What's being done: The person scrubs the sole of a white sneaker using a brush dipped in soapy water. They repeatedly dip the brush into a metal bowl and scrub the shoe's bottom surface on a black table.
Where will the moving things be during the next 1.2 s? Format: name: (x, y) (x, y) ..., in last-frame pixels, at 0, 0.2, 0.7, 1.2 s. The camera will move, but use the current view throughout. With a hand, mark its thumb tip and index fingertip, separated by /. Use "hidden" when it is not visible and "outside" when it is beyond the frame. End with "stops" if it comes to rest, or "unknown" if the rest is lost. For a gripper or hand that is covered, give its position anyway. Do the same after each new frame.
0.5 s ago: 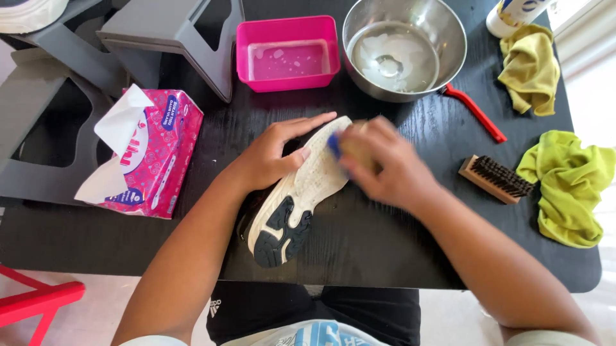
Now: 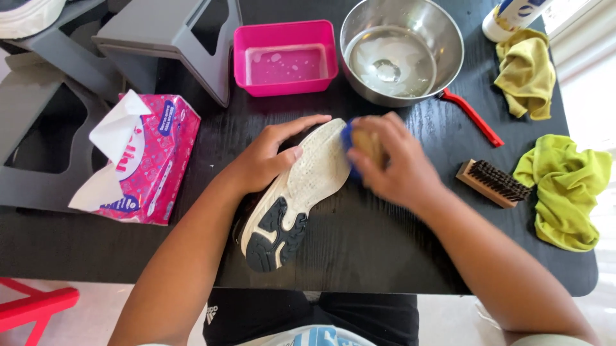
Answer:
wooden brush with blue bristles: (363, 149) (339, 175) (363, 146) (360, 153)
left hand: (302, 149)/(328, 115) (302, 149)/(329, 114) (302, 150)/(329, 114) (306, 163)/(338, 124)
right hand: (352, 156)/(355, 124) (327, 182)/(329, 156) (352, 153)/(353, 125) (351, 156)/(350, 127)

